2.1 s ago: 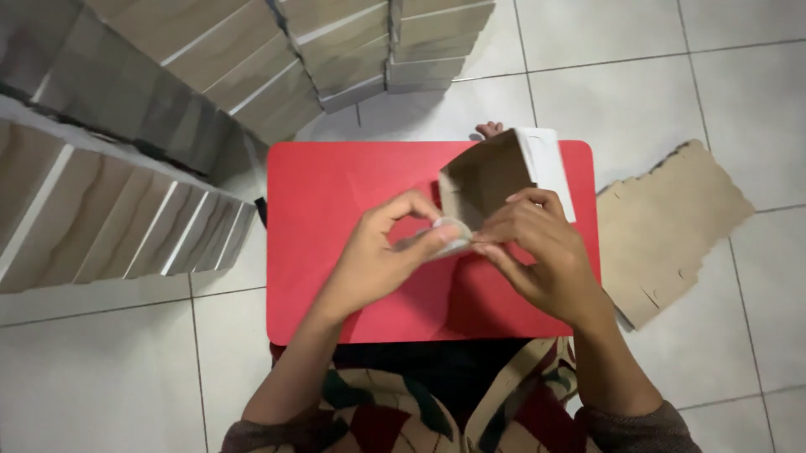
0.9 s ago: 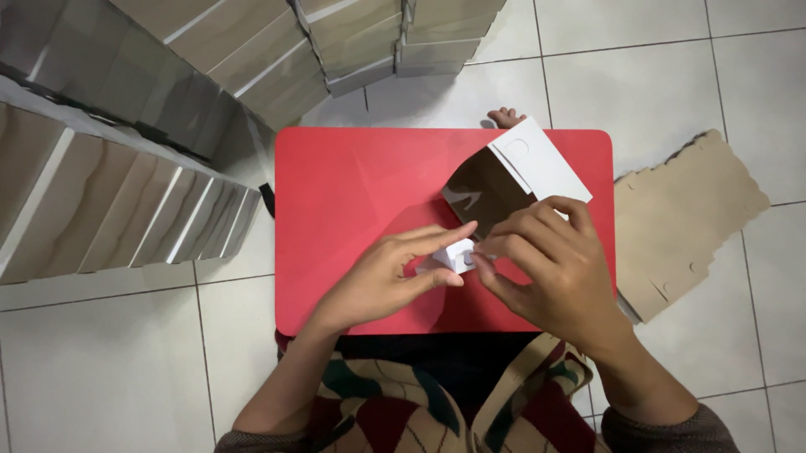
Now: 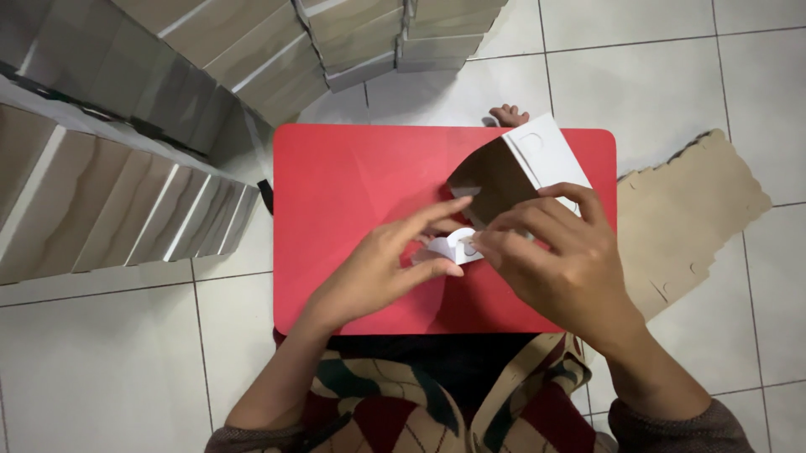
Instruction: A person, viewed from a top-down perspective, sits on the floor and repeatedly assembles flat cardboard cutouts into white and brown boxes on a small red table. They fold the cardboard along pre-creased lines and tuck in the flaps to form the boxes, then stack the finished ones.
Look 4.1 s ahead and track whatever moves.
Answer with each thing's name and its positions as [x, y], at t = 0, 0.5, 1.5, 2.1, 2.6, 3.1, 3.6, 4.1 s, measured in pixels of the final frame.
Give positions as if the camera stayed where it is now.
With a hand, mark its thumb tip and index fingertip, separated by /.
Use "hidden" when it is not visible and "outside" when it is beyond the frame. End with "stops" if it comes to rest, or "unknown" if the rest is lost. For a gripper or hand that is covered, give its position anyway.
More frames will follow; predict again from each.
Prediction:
white and brown cardboard box: [510, 186] [514, 187] [512, 187] [516, 186] [517, 192] [511, 185] [508, 221] [482, 214]
left hand: [460, 271]/[467, 200] [462, 270]/[474, 238] [457, 231]/[459, 245] [452, 236]/[457, 242] [461, 238]/[464, 243] [448, 251]/[443, 268] [483, 309]/[474, 307] [368, 259]/[422, 268]
right hand: [480, 229]/[484, 239] [478, 230]/[499, 241] [482, 228]/[488, 235] [474, 248]/[479, 238] [473, 240]/[478, 226] [625, 179]/[632, 141] [546, 226]/[578, 159] [617, 162]/[630, 135]

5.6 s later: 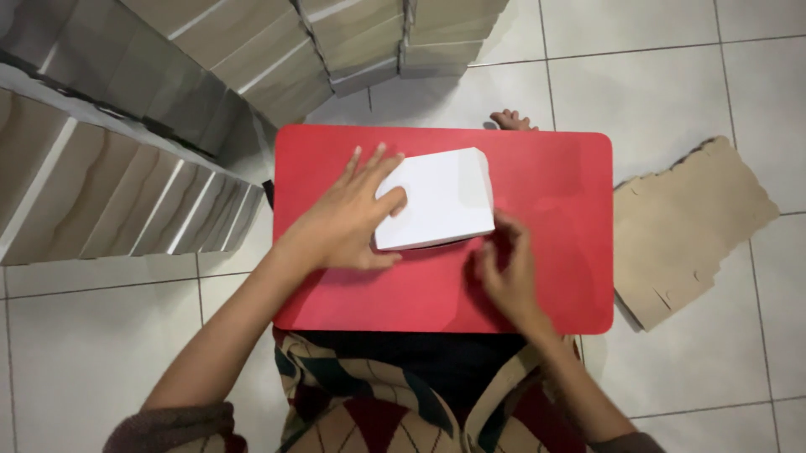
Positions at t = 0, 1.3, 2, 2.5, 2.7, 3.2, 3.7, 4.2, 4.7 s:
white and brown cardboard box: [435, 199] [434, 201] [429, 210] [422, 196] [422, 179] [410, 177] [407, 175] [417, 209] [414, 209]
left hand: [392, 266]/[393, 212] [420, 229]/[398, 182] [388, 227]/[357, 193] [475, 243]/[490, 170] [473, 227]/[480, 157] [434, 210]/[440, 145] [441, 219]/[445, 151] [461, 259]/[486, 188] [374, 231]/[352, 196]
right hand: [489, 245]/[503, 218] [503, 206]/[521, 157] [506, 201]/[490, 175] [473, 238]/[481, 217] [474, 214]/[477, 198] [450, 202]/[449, 187] [449, 201]/[454, 195] [474, 224]/[469, 203] [472, 223]/[470, 192]

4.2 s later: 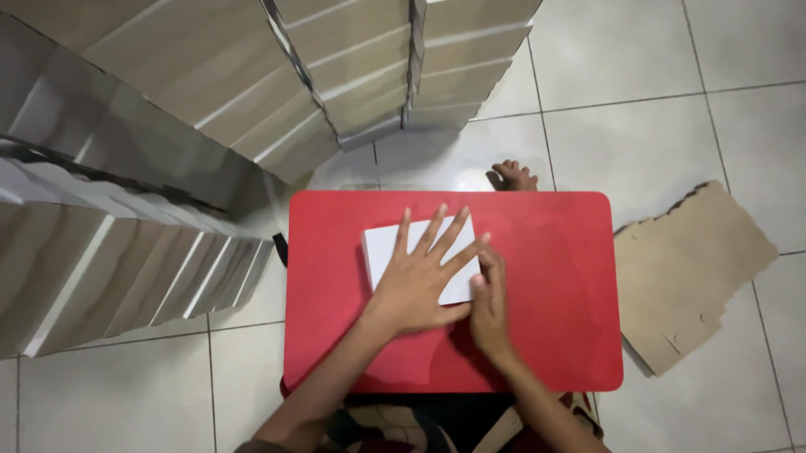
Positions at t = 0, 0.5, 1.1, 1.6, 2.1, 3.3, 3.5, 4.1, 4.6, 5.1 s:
white and brown cardboard box: [423, 262] [421, 262] [499, 140] outside outside hidden hidden hidden hidden hidden
white and brown cardboard box cutout: [688, 273] [688, 273] [688, 273] [688, 273] [688, 273] [605, 193] [598, 187] [570, 179] [609, 213] [452, 297]
left hand: [469, 310]/[491, 240] [382, 285]/[359, 249] [478, 195]/[411, 123] outside [478, 1]/outside [528, 252]/[555, 227] [536, 247]/[548, 228] [521, 239]/[528, 226] [594, 241]/[624, 219] [398, 410]/[419, 385]
right hand: [481, 275]/[474, 252] [478, 274]/[475, 242] [591, 177]/[577, 132] outside outside [611, 295]/[660, 288] [621, 295]/[669, 288] [575, 288]/[580, 263] [677, 285]/[679, 276] [528, 422]/[511, 413]

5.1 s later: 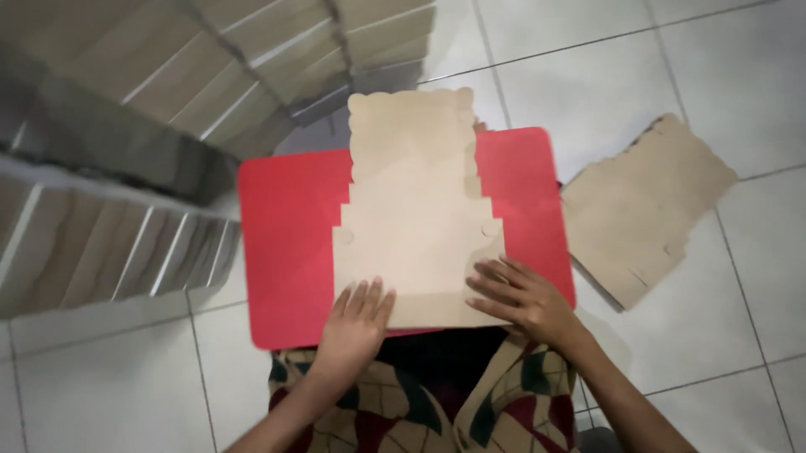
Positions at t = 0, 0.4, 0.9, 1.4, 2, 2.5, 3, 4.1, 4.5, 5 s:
white and brown cardboard box cutout: [416, 211] [432, 186] [438, 180] [436, 198] [419, 212] [417, 219] [418, 232] [421, 223] stops
left hand: [373, 314]/[391, 291] [388, 274]/[384, 248] [426, 258]/[425, 223] [403, 299]/[403, 253] [401, 209]/[396, 165] [435, 226]/[422, 187] [388, 219]/[383, 184] [430, 205]/[420, 170] [423, 211]/[414, 174] [369, 204]/[325, 177]
right hand: [484, 309]/[466, 298] [495, 261]/[506, 234] [457, 256]/[477, 220] [491, 311]/[492, 257] [486, 192]/[499, 185] [441, 207]/[453, 172] [449, 223]/[442, 191] [433, 198]/[432, 169] [421, 207]/[418, 180] [489, 193]/[509, 157]

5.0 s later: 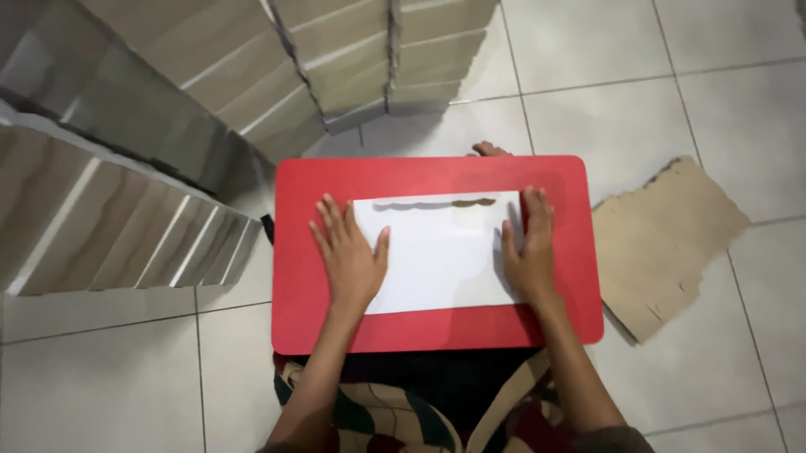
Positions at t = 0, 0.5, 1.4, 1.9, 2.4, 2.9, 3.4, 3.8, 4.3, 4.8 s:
white and brown cardboard box cutout: [441, 252] [451, 245] [458, 223] [415, 245] [440, 223] [441, 217] [439, 216] [441, 216] [439, 223] [421, 226]
left hand: [389, 231]/[346, 204] [419, 244]/[385, 196] [490, 289]/[491, 278] [407, 334]/[406, 341] [415, 290]/[416, 266] [426, 283]/[431, 280] [424, 282]/[429, 283] [433, 283]/[435, 283] [448, 281]/[442, 268] [453, 272]/[462, 257]
right hand: [506, 224]/[527, 190] [519, 211]/[560, 177] [517, 328]/[503, 317] [473, 308]/[452, 301] [478, 289]/[469, 284] [495, 283]/[509, 247] [502, 262]/[518, 240] [490, 244]/[498, 223] [486, 248]/[493, 239] [483, 278]/[477, 282]

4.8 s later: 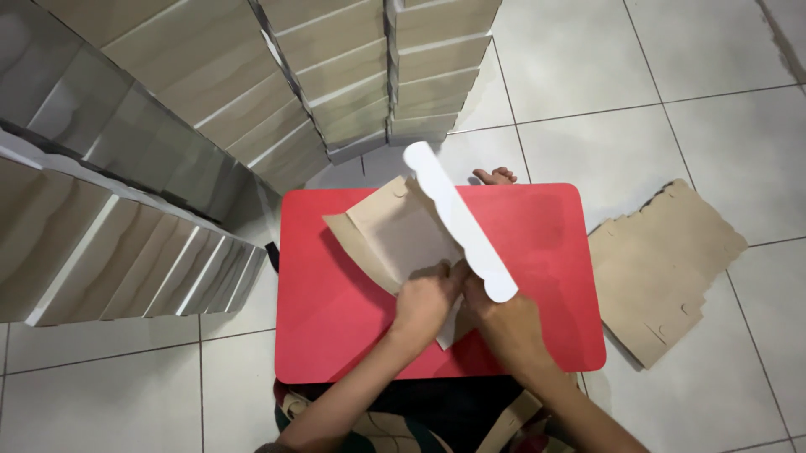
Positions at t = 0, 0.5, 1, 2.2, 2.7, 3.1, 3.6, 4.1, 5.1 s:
white and brown cardboard box cutout: [422, 239] [417, 251] [402, 243] [406, 242] [407, 239] [407, 239] [408, 240] [416, 254] [396, 253]
left hand: [453, 283]/[462, 269] [465, 272]/[462, 266] [459, 279]/[455, 259] [456, 260]/[456, 266] [452, 254]/[455, 265] [457, 260]/[453, 261] [461, 271]/[449, 252] [437, 300]/[441, 273] [441, 281]/[433, 254]
right hand: [482, 288]/[476, 292] [493, 299]/[505, 289] [470, 279]/[480, 297] [476, 268]/[478, 277] [474, 267]/[476, 277] [476, 266]/[480, 274] [472, 269]/[478, 275] [463, 294]/[525, 240] [448, 275]/[454, 268]

